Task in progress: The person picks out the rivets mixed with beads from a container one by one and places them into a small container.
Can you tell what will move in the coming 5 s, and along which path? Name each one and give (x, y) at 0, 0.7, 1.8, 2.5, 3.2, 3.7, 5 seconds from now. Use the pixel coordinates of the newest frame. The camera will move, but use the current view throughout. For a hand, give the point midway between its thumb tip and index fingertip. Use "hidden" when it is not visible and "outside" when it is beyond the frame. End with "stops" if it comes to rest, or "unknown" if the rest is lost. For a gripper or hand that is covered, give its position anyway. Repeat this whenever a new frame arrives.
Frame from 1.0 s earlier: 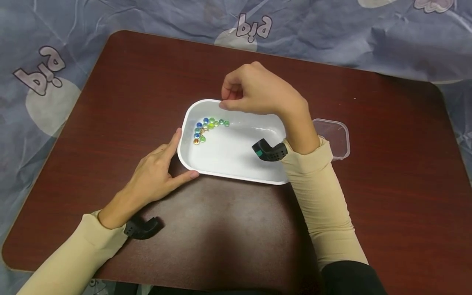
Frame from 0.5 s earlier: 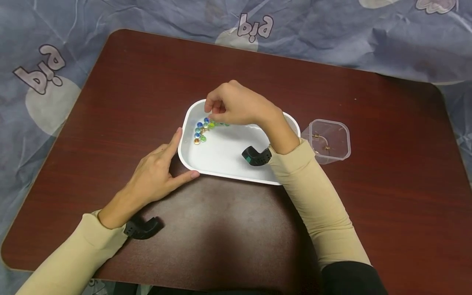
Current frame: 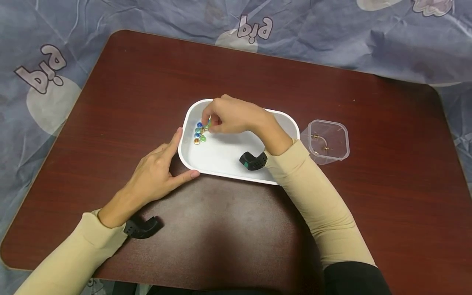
small gold rivet: (206, 129) hidden (210, 133) (211, 131) (213, 126) (215, 122) (237, 123)
right hand: (213, 128) (214, 132) (218, 132) (220, 130) (222, 123) (224, 120) (249, 124)

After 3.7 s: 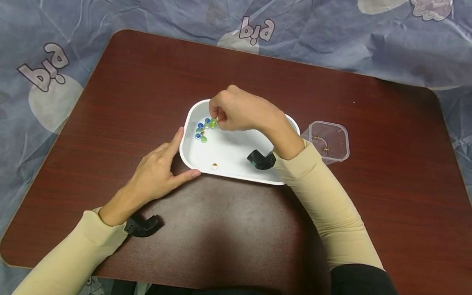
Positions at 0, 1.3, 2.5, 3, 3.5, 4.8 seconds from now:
small gold rivet: (218, 121) (239, 123) (277, 113) (305, 105) (327, 102) (374, 101)
right hand: (226, 120) (251, 124) (288, 114) (317, 108) (335, 106) (381, 105)

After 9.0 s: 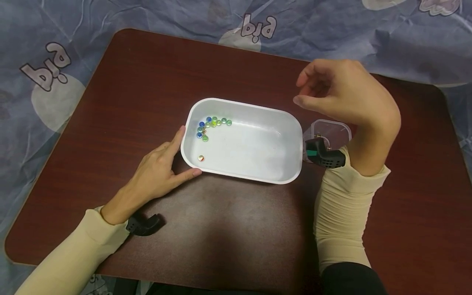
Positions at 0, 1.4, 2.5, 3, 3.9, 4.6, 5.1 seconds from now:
right hand: (304, 95) (256, 92) (216, 103) (211, 122) (212, 129) stops

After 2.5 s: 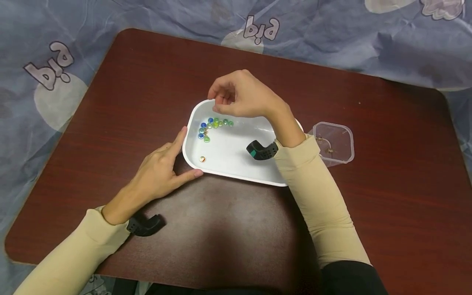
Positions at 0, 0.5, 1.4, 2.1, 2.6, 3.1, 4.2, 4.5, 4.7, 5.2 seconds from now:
right hand: (218, 104) (213, 123) (214, 130) (214, 130) (214, 131) (215, 131) (219, 126) stops

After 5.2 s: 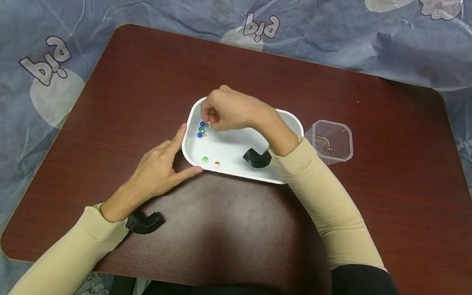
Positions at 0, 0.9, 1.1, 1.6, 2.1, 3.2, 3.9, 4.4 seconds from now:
small gold rivet: (209, 124) (229, 121) (231, 121) (244, 117) (265, 109) (299, 104) (315, 109) (338, 108)
right hand: (218, 123) (238, 122) (242, 122) (254, 117) (275, 110) (305, 107) (323, 114) (344, 113)

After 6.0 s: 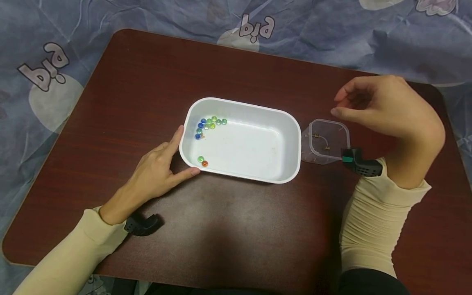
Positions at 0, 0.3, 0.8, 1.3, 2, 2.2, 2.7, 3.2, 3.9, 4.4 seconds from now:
right hand: (342, 110) (325, 108) (310, 107) (297, 107) (288, 103) (290, 103) (288, 95) (258, 82) (218, 105) (212, 125)

